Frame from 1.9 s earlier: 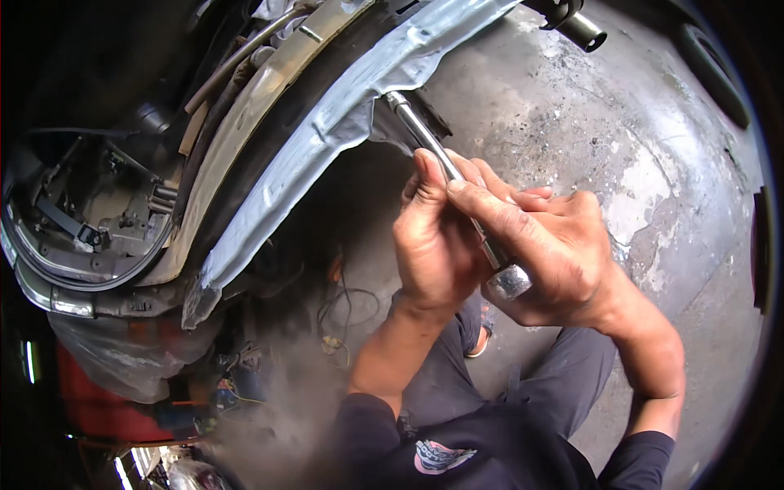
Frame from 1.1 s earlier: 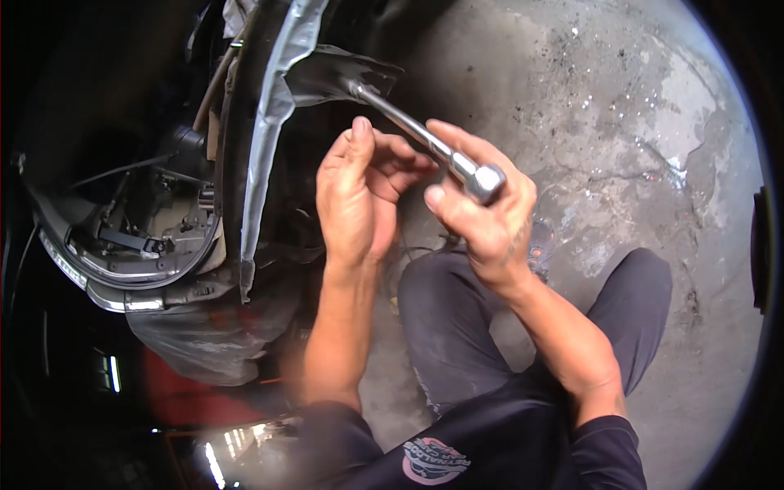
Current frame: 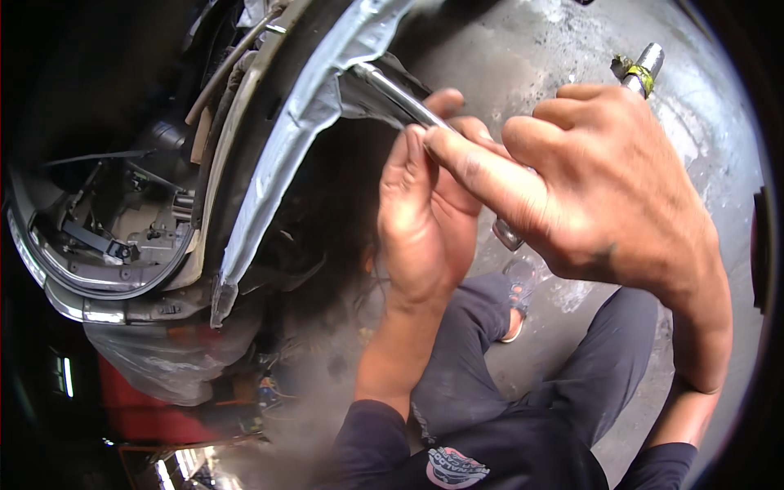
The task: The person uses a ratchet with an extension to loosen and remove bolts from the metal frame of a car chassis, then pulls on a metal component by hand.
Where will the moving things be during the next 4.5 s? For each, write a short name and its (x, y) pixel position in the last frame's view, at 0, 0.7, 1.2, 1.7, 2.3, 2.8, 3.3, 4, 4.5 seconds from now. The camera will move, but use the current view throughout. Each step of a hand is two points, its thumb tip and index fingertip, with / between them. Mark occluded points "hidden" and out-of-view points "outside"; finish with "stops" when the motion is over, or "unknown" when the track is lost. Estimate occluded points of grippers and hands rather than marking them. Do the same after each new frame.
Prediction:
chrome ratchet wrench with extension bar: (463, 159) (455, 201) (545, 252) (554, 241) (495, 178) (461, 168) (451, 166) (451, 157) (459, 157)
left hand: (401, 132)/(445, 96) (411, 162)/(466, 164) (414, 121)/(407, 108) (392, 101)/(403, 104) (399, 104)/(412, 110) (412, 118)/(419, 117) (466, 268)/(389, 141) (589, 239)/(561, 198) (559, 233)/(514, 211)
right hand: (524, 189)/(457, 134) (486, 245)/(461, 186) (564, 286)/(554, 248) (579, 286)/(571, 243) (530, 207)/(492, 169) (521, 190)/(442, 127) (499, 215)/(440, 139) (467, 241)/(494, 233) (439, 245)/(463, 202)

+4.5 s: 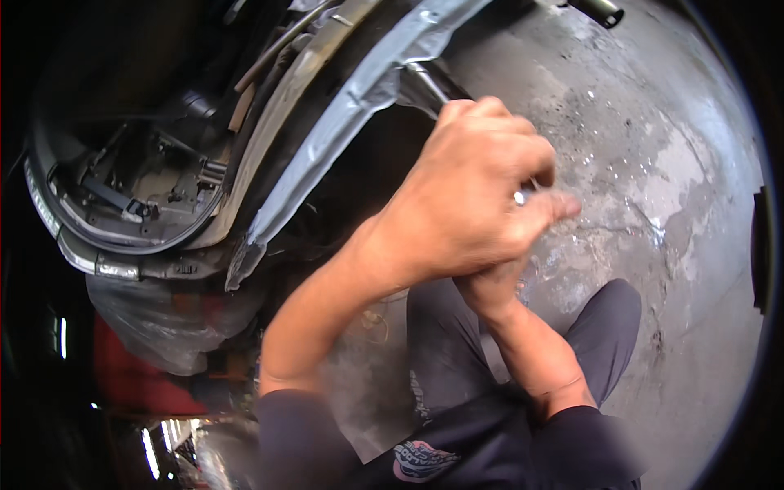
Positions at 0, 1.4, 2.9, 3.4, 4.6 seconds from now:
chrome ratchet wrench with extension bar: (488, 149) (490, 152) (609, 253) (597, 242) (398, 295)
left hand: (561, 211)/(528, 192) (515, 222)/(465, 122) (448, 97)/(445, 123) (453, 101)/(460, 111) (265, 266)/(233, 263)
right hand: (463, 222)/(485, 189) (484, 220)/(479, 127) (612, 308)/(622, 263) (599, 301)/(615, 243) (428, 323)/(405, 293)

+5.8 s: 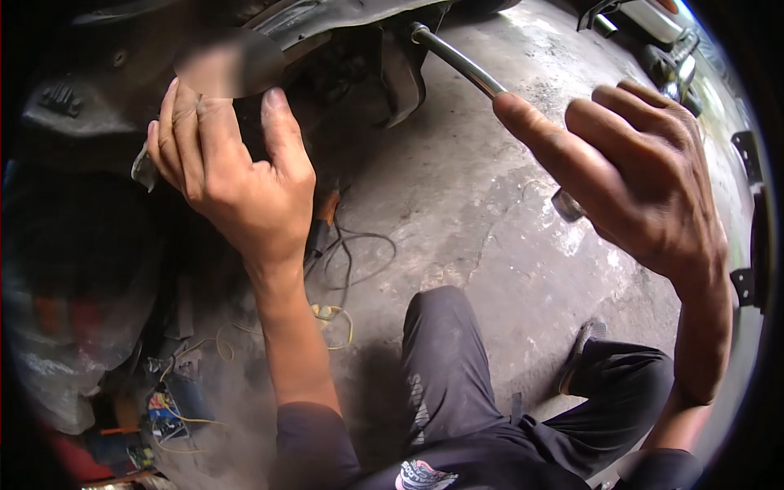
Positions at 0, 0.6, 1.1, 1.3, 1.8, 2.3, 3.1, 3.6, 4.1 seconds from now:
chrome ratchet wrench with extension bar: (514, 116) (549, 129) (577, 133) (513, 135) (535, 145) (519, 143) (442, 260) (510, 134) (476, 121)
left hand: (269, 87)/(237, 49) (516, 275)/(519, 243) (466, 288)/(496, 239) (340, 184)/(453, 160) (487, 94)/(520, 88) (402, 288)/(458, 228) (346, 319)/(296, 247) (450, 81)/(515, 82) (465, 113)/(503, 91)
right hand: (558, 161)/(500, 93) (546, 188)/(544, 116) (577, 219)/(581, 150) (528, 210)/(550, 159) (640, 241)/(661, 189) (513, 219)/(537, 143) (501, 229)/(508, 215) (498, 212)/(509, 159) (325, 332)/(208, 315)

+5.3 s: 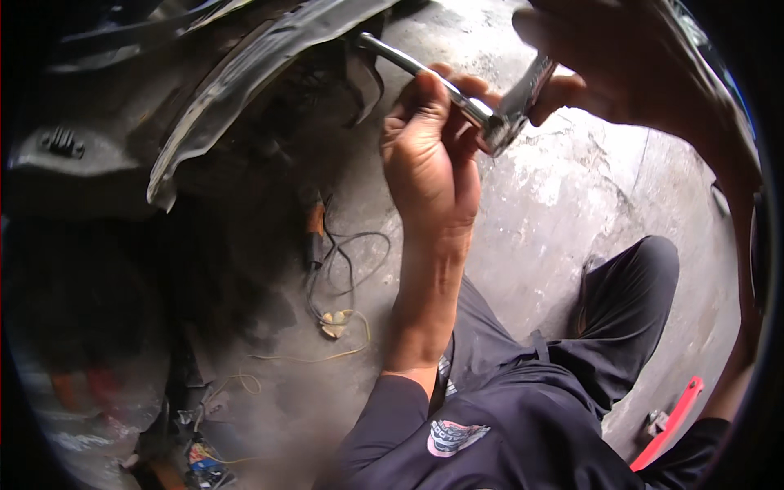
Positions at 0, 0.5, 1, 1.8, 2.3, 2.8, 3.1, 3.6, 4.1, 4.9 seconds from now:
chrome ratchet wrench with extension bar: (466, 104) (424, 123) (431, 95) (435, 154) (441, 105) (435, 78) (432, 90) (483, 32) (446, 144) (458, 93)
left hand: (409, 75)/(426, 64) (386, 88)/(421, 87) (379, 67)/(416, 58) (418, 127)/(422, 131) (392, 77)/(422, 70) (370, 61)/(420, 42) (372, 62)/(417, 51) (390, 32)/(428, 48) (412, 106)/(422, 109) (412, 80)/(417, 77)
right hand: (546, 122)/(528, 30) (452, 184)/(479, 153) (465, 154)/(446, 73) (442, 196)/(438, 138) (476, 132)/(441, 76) (479, 90)/(420, 55) (492, 114)/(418, 65) (505, 81)/(474, 27) (458, 188)/(452, 131) (459, 110)/(428, 95)

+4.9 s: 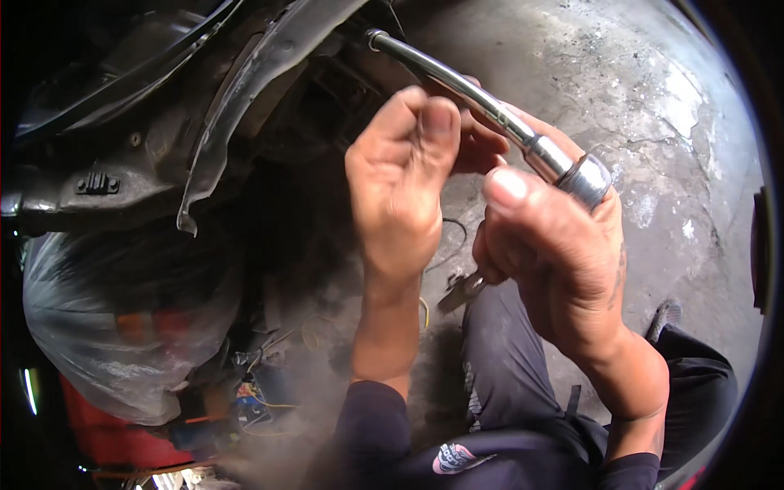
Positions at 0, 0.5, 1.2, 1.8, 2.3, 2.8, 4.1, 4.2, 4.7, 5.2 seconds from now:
chrome ratchet wrench with extension bar: (512, 125) (498, 92) (491, 142) (500, 133) (386, 125) (440, 129) (448, 158) (455, 168) (366, 146) (452, 155)
left hand: (437, 108)/(464, 88) (494, 285)/(453, 191) (597, 183)/(594, 140) (402, 53)/(449, 52) (385, 55)/(439, 49) (355, 56)/(407, 65) (388, 77)/(442, 93) (379, 77)/(431, 90) (348, 79)/(407, 63) (377, 87)/(424, 83)
right hand: (499, 165)/(478, 116) (443, 133)/(458, 83) (535, 193)/(449, 95) (545, 200)/(437, 167) (457, 237)/(307, 173) (458, 291)/(483, 182) (489, 253)/(471, 220) (508, 298)/(530, 248) (397, 242)/(386, 190) (496, 280)/(452, 243)

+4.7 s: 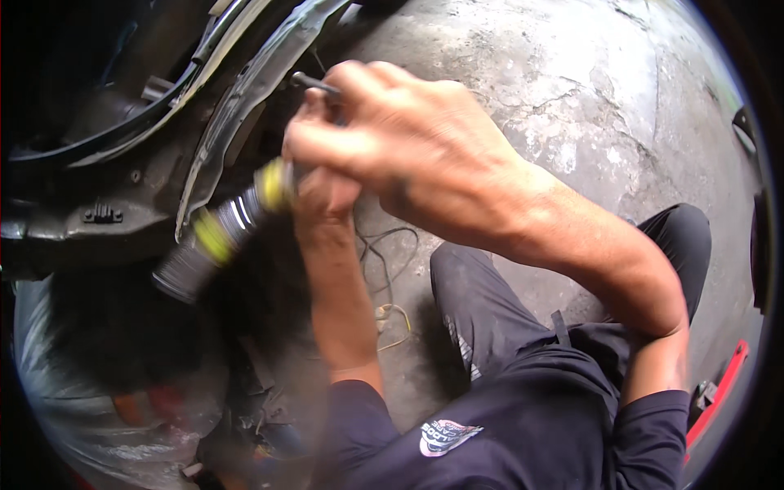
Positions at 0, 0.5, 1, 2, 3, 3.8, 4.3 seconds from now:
chrome ratchet wrench with extension bar: (328, 129) (380, 137) (339, 139) (379, 139) (444, 157) (512, 241) (519, 246)
left hand: (311, 99)/(341, 85) (326, 104)/(353, 97) (297, 119)/(338, 101) (333, 114)/(353, 99) (320, 122)/(305, 116) (318, 107)/(321, 99) (323, 103)/(337, 96)
right hand: (355, 167)/(344, 137) (425, 188)/(396, 194) (374, 202)/(373, 181) (405, 197)/(392, 169) (466, 185)/(468, 170) (527, 246)/(526, 238) (539, 239)/(536, 238)

